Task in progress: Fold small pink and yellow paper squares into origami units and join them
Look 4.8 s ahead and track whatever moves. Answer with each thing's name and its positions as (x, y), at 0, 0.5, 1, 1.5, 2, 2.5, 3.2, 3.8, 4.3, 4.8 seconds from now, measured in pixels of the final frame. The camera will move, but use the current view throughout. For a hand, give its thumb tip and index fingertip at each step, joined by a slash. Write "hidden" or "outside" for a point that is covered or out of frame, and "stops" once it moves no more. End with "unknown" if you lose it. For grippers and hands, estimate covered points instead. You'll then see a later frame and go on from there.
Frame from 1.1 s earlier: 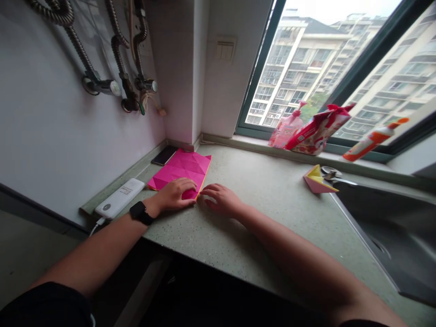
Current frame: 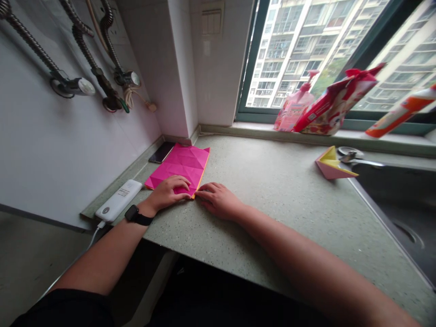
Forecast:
pink creased paper sheet: (181, 168) (181, 168) (181, 168) (182, 167) (182, 167) (182, 168) (182, 168) (184, 166) (191, 150) (266, 163)
left hand: (192, 197)/(190, 193) (192, 195)/(189, 194) (192, 195)/(189, 193) (192, 195)/(190, 193) (192, 196)/(190, 193) (192, 197)/(189, 194) (192, 197)/(190, 193) (188, 186)/(186, 188) (180, 144)/(176, 145) (267, 183)/(264, 185)
right hand: (200, 202)/(192, 197) (200, 203)/(192, 197) (200, 203)/(192, 196) (200, 203)/(192, 196) (200, 203)/(193, 196) (200, 202)/(193, 196) (200, 203)/(194, 196) (199, 202)/(193, 195) (200, 193)/(196, 183) (282, 138)/(256, 146)

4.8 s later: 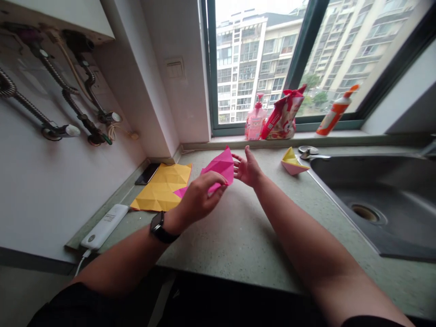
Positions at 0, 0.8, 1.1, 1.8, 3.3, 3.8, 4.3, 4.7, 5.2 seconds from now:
pink creased paper sheet: (217, 170) (228, 189) (228, 189) (226, 190) (226, 190) (230, 191) (227, 188) (227, 188) (228, 192)
left hand: (224, 186)/(225, 188) (238, 222)/(249, 214) (234, 230)/(247, 221) (240, 237)/(253, 220) (240, 242)/(254, 224) (240, 243)/(254, 224) (239, 242)/(254, 220) (246, 245)/(259, 224) (242, 232)/(258, 220)
right hand: (243, 147)/(227, 157) (244, 171)/(247, 163) (242, 172)/(243, 162) (221, 184)/(216, 180) (222, 195)/(214, 183) (232, 158)/(238, 154) (225, 191)/(222, 179) (224, 186)/(223, 175) (225, 186)/(223, 176)

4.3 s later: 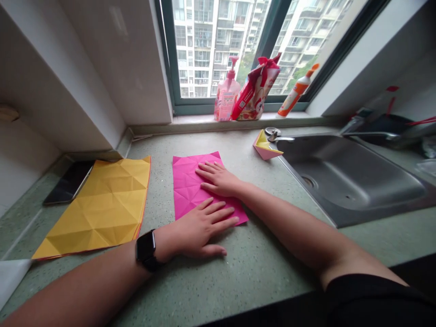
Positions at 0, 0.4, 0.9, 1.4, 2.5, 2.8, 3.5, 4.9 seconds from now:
pink creased paper sheet: (203, 186) (203, 185) (202, 187) (203, 190) (204, 191) (205, 193) (194, 193) (193, 190)
left hand: (228, 257)/(239, 223) (235, 258)/(244, 225) (233, 251)/(249, 228) (220, 286)/(235, 267) (178, 225)/(179, 228) (178, 212)/(182, 215) (154, 181)/(152, 183) (192, 220)/(204, 210)
right hand: (200, 188)/(194, 173) (198, 182)/(194, 167) (199, 181)/(195, 168) (199, 182)/(194, 169) (208, 173)/(200, 171) (209, 175)/(200, 176) (227, 158)/(208, 179) (201, 204)/(190, 190)

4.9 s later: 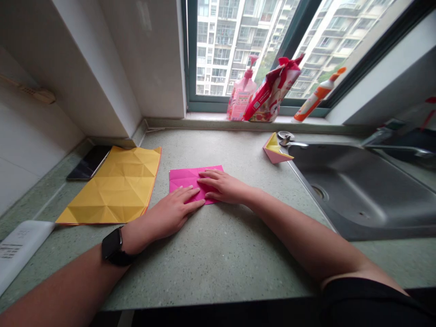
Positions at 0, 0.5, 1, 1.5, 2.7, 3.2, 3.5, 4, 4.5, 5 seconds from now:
pink creased paper sheet: (198, 183) (197, 185) (196, 187) (197, 185) (200, 184) (204, 184) (209, 191) (209, 193) (210, 194) (205, 187)
left hand: (194, 211)/(206, 203) (190, 215)/(196, 210) (171, 206)/(164, 215) (190, 221)/(198, 208) (188, 207)/(191, 195) (199, 223)/(208, 204) (200, 225)/(210, 213) (197, 216)/(203, 208) (198, 222)/(204, 205) (194, 207)/(197, 207)

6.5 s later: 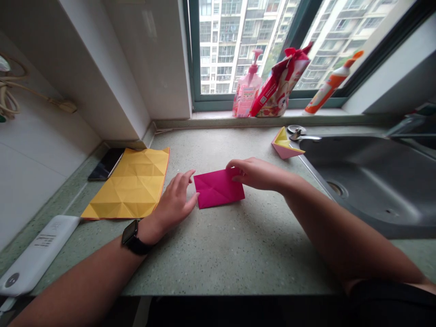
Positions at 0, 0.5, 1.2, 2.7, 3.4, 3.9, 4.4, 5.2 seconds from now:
pink creased paper sheet: (219, 188) (217, 191) (212, 187) (209, 188) (215, 187) (214, 188) (214, 187) (194, 176)
left hand: (196, 193)/(198, 174) (201, 209)/(216, 198) (211, 213)/(220, 204) (204, 210)/(206, 210) (195, 213)/(194, 215) (196, 197)/(199, 188) (199, 198)/(200, 177) (179, 173)/(172, 162)
right hand: (236, 181)/(227, 177) (229, 184)/(219, 174) (218, 200)/(211, 185) (214, 201)/(208, 182) (233, 199)/(223, 170) (234, 198)/(224, 170) (234, 197)/(223, 173) (231, 167)/(224, 154)

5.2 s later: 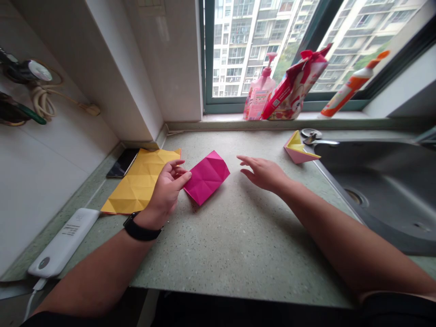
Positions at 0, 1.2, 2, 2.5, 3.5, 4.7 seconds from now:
pink creased paper sheet: (206, 177) (211, 180) (218, 185) stops
left hand: (192, 174)/(185, 163) (210, 202)/(208, 204) (216, 218)/(227, 211) (220, 222)/(228, 204) (221, 221)/(229, 207) (222, 218)/(227, 212)
right hand: (242, 170)/(235, 157) (236, 190)/(235, 193) (247, 194)/(237, 197) (237, 182)/(232, 180) (233, 185)/(235, 187) (223, 203)/(233, 196)

